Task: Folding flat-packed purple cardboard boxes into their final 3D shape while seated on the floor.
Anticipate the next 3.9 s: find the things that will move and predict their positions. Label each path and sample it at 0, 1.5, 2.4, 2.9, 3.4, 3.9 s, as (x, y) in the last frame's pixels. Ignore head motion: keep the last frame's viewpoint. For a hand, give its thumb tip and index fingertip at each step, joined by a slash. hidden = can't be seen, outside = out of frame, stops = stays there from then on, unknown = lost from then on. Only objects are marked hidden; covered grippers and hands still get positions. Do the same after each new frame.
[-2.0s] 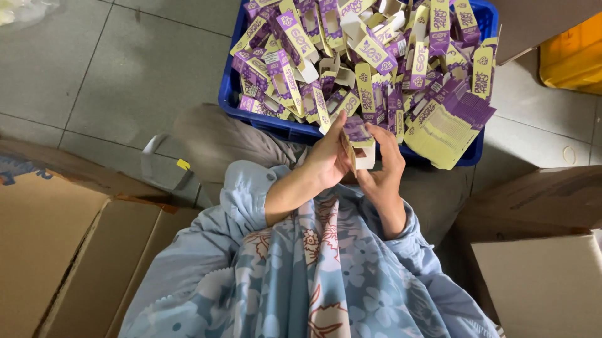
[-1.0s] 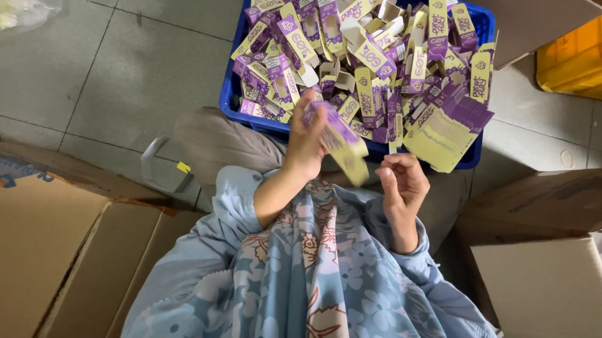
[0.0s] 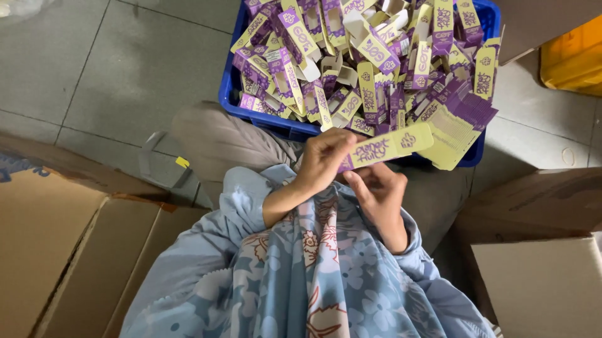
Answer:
purple and yellow cardboard box: (378, 150) (382, 157) (356, 158) (362, 158) (365, 169) (364, 172)
left hand: (356, 140)/(364, 144) (378, 183)/(375, 142) (345, 147)/(342, 114) (365, 184)/(362, 138) (366, 193)/(372, 159) (364, 193)/(369, 161)
right hand: (344, 172)/(351, 180) (407, 150)/(396, 182) (380, 175)/(376, 152) (361, 168)/(372, 143) (360, 186)/(382, 144) (362, 187)/(378, 164)

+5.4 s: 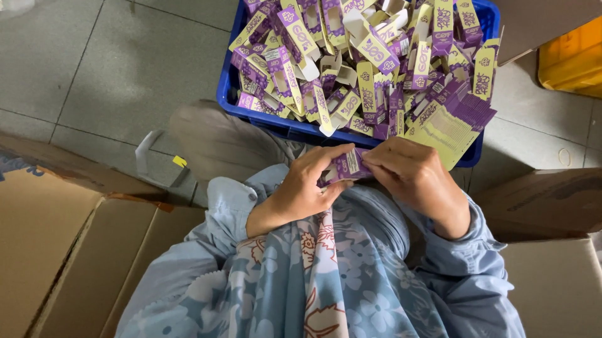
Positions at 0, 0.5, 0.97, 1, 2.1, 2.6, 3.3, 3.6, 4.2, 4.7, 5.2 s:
purple and yellow cardboard box: (346, 166) (343, 164) (322, 126) (324, 125) (382, 142) (382, 150) (338, 121) (340, 76) (328, 78) stops
purple and yellow cardboard box: (396, 110) (396, 110) (396, 110) (396, 110) (396, 110) (396, 110) (396, 110) (396, 110) (404, 113) (425, 107) (368, 148)
left hand: (352, 181)/(353, 146) (350, 160)/(344, 124) (311, 105)/(318, 122) (312, 104)/(320, 121) (353, 142)/(349, 122) (361, 151)/(357, 132) (327, 141)/(324, 112) (323, 91)/(334, 64) (336, 114)/(327, 86) (357, 145)/(355, 115) (378, 188)/(374, 155)
right hand: (372, 166)/(369, 161) (400, 166)/(389, 148) unknown

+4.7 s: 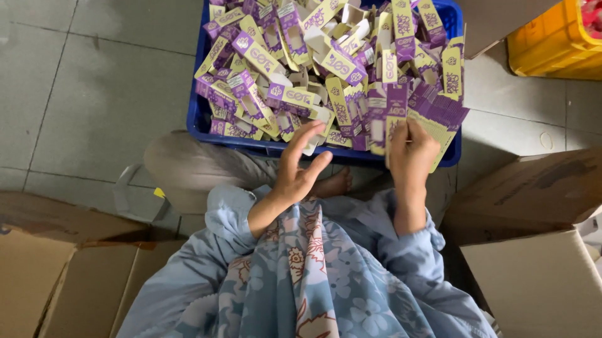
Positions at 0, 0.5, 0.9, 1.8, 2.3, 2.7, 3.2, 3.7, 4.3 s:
purple and yellow cardboard box: (388, 117) (332, 165) (335, 165) (349, 181) (348, 190) (348, 199) (349, 200) (356, 196) (354, 200)
left hand: (334, 156)/(329, 127) (358, 196)/(351, 164) (351, 176)/(341, 173) (355, 197)/(346, 169) (359, 209)/(354, 174) (355, 218)/(348, 211) (360, 216)/(358, 204) (362, 215)/(363, 191) (361, 217)/(340, 191)
right hand: (398, 126)/(394, 141) (315, 197)/(327, 168) (322, 182)/(333, 196) (357, 191)/(378, 175) (351, 201)/(359, 177) (352, 219)/(353, 198) (357, 219)/(371, 195) (354, 215)/(366, 192) (350, 216)/(370, 202)

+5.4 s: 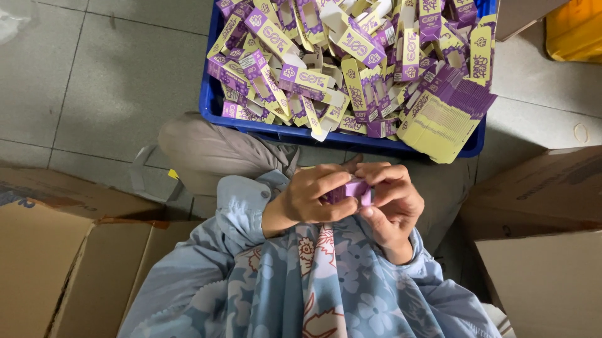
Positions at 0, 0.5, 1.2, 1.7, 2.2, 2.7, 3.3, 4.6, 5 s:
purple and yellow cardboard box: (351, 192) (342, 188) (334, 186) (339, 182) (339, 183) (344, 176) (338, 161) (298, 27) (298, 27)
purple and yellow cardboard box: hidden hidden hidden hidden hidden hidden hidden (440, 99) (361, 132)
left hand: (358, 201)/(355, 204) (353, 197)/(353, 195) (350, 194)/(355, 193) (349, 181)/(354, 171) (350, 174)/(363, 172) (348, 173)/(358, 162) (347, 185)/(349, 129) (295, 42)/(278, 18) (351, 160)/(359, 116)
right hand: (364, 210)/(369, 202) (357, 205)/(356, 181) (356, 195)/(356, 185) (357, 188)/(361, 180) (355, 188)/(352, 182) (356, 193)/(363, 174) (359, 164)/(360, 152) (437, 110)/(449, 101) (375, 135)/(368, 135)

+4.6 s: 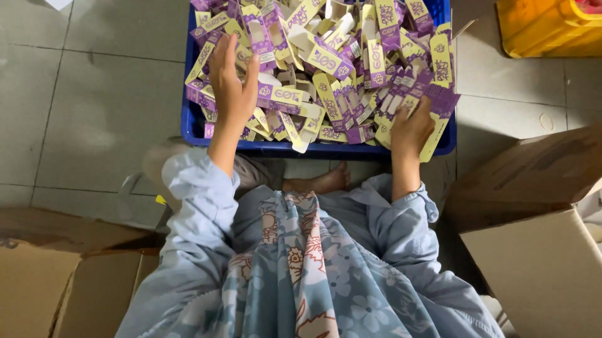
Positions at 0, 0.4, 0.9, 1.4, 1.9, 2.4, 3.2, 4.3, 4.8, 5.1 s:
purple and yellow cardboard box: (404, 99) (328, 140) (306, 159) (308, 163) (319, 180) (322, 192) (329, 210) (324, 213) (319, 204) (316, 207)
left hand: (256, 57)/(237, 35) (320, 170)/(324, 125) (331, 181)/(319, 161) (322, 173)/(306, 137) (330, 193)/(315, 157) (331, 209)/(322, 176) (341, 232)/(331, 219) (335, 219)/(335, 222) (327, 207)/(323, 204) (324, 207)/(322, 209)
right hand: (403, 110)/(413, 100) (343, 141)/(336, 142) (302, 189)/(305, 188) (306, 197)/(311, 175) (333, 186)/(357, 172) (324, 207)/(351, 169) (328, 228)/(338, 212) (337, 233)/(335, 225) (331, 225)/(327, 195) (324, 226)/(327, 197)

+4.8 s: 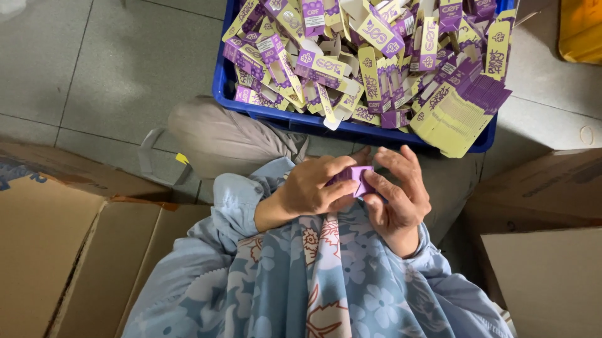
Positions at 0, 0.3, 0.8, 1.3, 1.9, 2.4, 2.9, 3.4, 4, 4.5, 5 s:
purple and yellow cardboard box: (352, 180) (350, 183) (349, 184) (347, 184) (338, 178) (332, 172) (337, 166) (326, 143) (330, 149) (333, 142) (324, 142)
left hand: (358, 186)/(354, 183) (355, 185)/(355, 186) (356, 187)/(356, 188) (357, 192)/(358, 193) (355, 202)/(357, 205) (354, 194)/(356, 198) (351, 176)/(355, 178) (311, 113)/(327, 119) (320, 113)/(334, 130) (307, 111)/(330, 124) (304, 111)/(320, 127)
right hand: (366, 201)/(364, 171) (356, 202)/(363, 174) (358, 200)/(365, 176) (366, 195)/(365, 186) (362, 199)/(375, 178) (358, 200)/(358, 192) (356, 185)/(366, 177) (370, 138)/(365, 132) (360, 145)/(349, 142) (350, 162)/(345, 151) (343, 166)/(338, 158)

